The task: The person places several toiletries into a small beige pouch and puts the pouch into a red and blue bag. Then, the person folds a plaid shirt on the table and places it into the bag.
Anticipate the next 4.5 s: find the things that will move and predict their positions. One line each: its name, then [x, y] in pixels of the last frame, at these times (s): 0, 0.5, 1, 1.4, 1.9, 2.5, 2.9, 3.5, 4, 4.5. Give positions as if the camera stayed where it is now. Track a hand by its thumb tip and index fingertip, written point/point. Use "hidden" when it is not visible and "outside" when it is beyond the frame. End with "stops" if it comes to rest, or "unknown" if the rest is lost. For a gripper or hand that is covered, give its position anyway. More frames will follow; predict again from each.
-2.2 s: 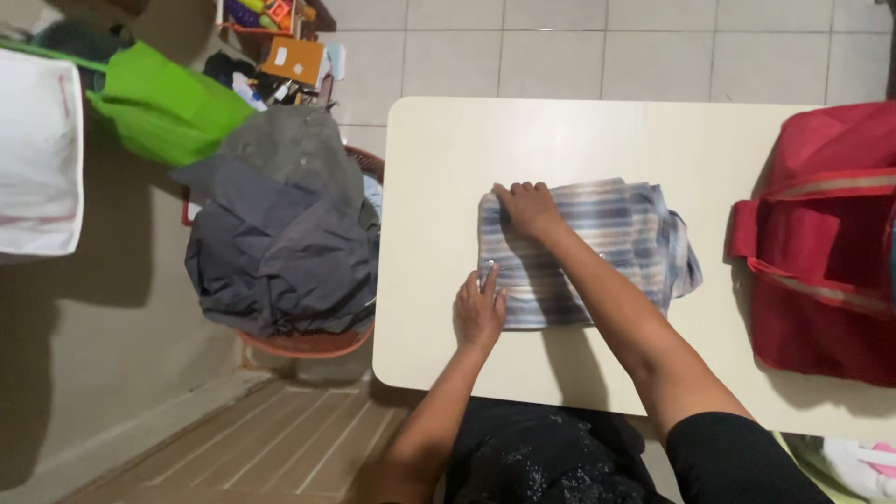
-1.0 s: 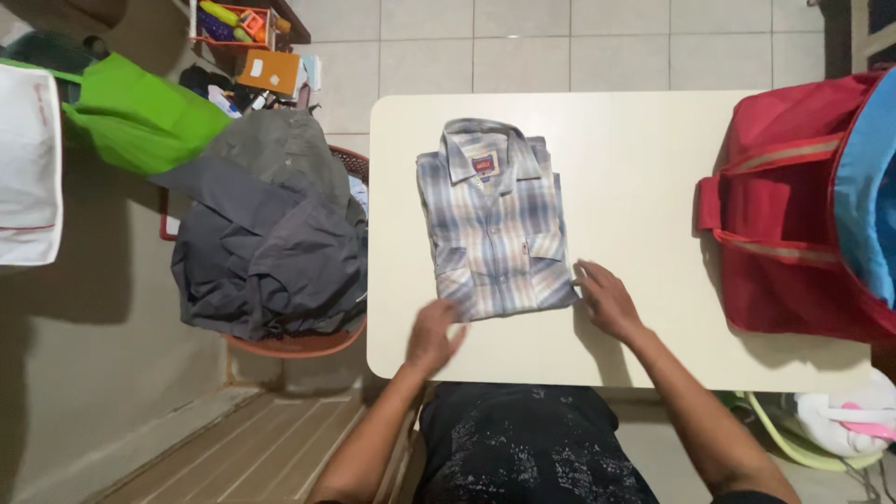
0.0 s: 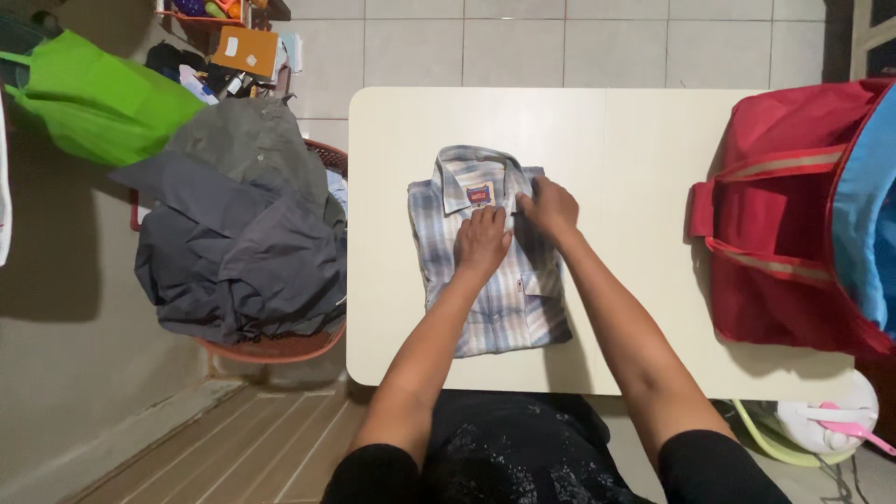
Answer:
blue and beige plaid shirt: [490, 260] [488, 258] [486, 251] [486, 243] [485, 250] [485, 239] [490, 240] [525, 209] [523, 214] [516, 226]
left hand: [509, 234]/[500, 218] [460, 192]/[443, 181] [470, 177]/[474, 184] [470, 181]/[460, 173] [437, 208]/[414, 214] [410, 210]/[400, 221] [419, 240]/[401, 238] [453, 232]/[442, 225] [451, 220]/[442, 218] [446, 231]/[441, 231]
right hand: [523, 195]/[535, 190] [485, 172]/[492, 184] [483, 164]/[482, 179] [496, 191]/[494, 177] [491, 283]/[501, 249] [458, 301]/[475, 258] [490, 321]/[478, 271] [549, 269]/[549, 248] [556, 281]/[558, 258] [569, 281]/[554, 258]

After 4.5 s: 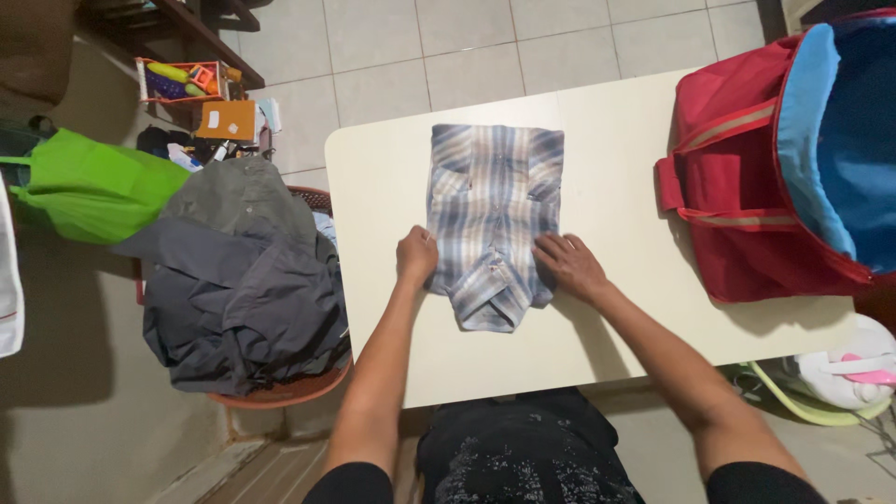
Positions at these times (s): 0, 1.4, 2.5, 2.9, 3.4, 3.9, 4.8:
blue and beige plaid shirt: [494, 220] [493, 216] [495, 199] [483, 199] [491, 193] [488, 203] [492, 211]
left hand: [431, 237]/[426, 238] [434, 274]/[439, 254] [471, 263]/[481, 243] [466, 257]/[471, 244] [475, 245]/[477, 237] [475, 251]/[475, 244] [490, 263]/[490, 244]
right hand: [554, 264]/[537, 244] [559, 274]/[544, 255] [542, 244]/[555, 237] [510, 274]/[497, 248] [503, 262]/[504, 240] [502, 250]/[503, 246] [503, 248]/[506, 243]

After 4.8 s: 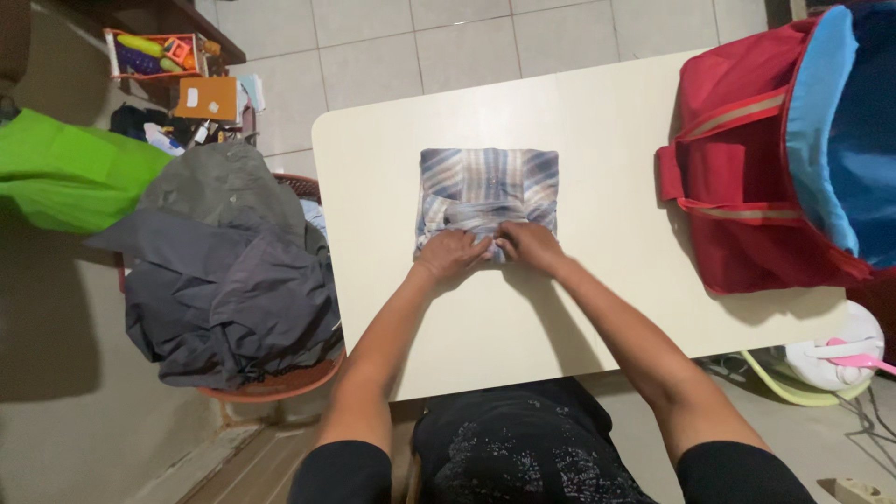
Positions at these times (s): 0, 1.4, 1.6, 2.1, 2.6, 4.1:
left hand: [487, 259]/[487, 239] [482, 264]/[479, 237] [485, 254]/[478, 232] [479, 249]/[472, 210] [479, 244]/[468, 201] [481, 227]/[432, 207]
right hand: [500, 242]/[504, 238] [490, 261]/[494, 229] [492, 259]/[500, 224] [486, 221]/[502, 218] [484, 244]/[486, 198] [489, 233]/[483, 193]

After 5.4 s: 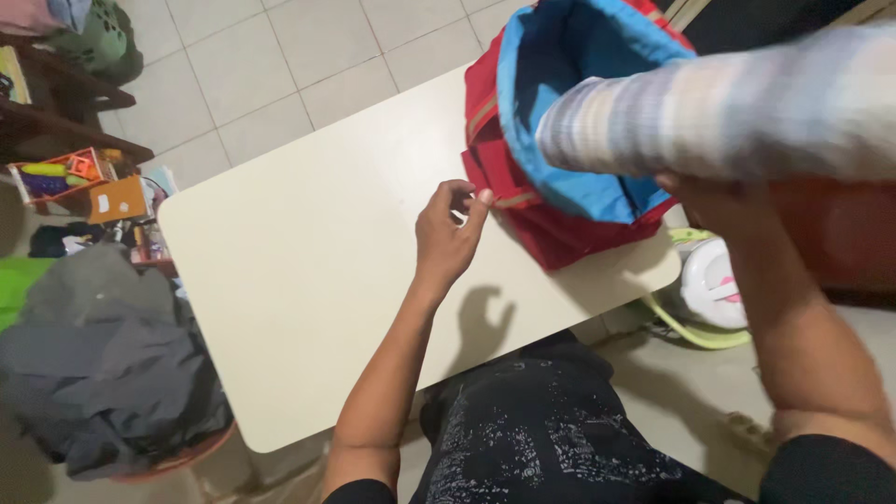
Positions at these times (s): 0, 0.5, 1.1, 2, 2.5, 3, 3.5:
blue and beige plaid shirt: [721, 119] [628, 91] [568, 168] [595, 205] [592, 220] [593, 224] [563, 220]
left hand: [488, 192]/[470, 187] [623, 189]/[604, 176] [597, 223]/[583, 226] [542, 154]/[533, 146] [533, 172]/[523, 162] [531, 173]/[525, 171] [557, 109]/[553, 111]
right hand: [652, 185]/[668, 136] [621, 141]/[617, 98] [589, 193]/[585, 184] [534, 226]/[530, 203] [539, 241]/[536, 221] [540, 258]/[531, 237] [560, 174]/[555, 175]

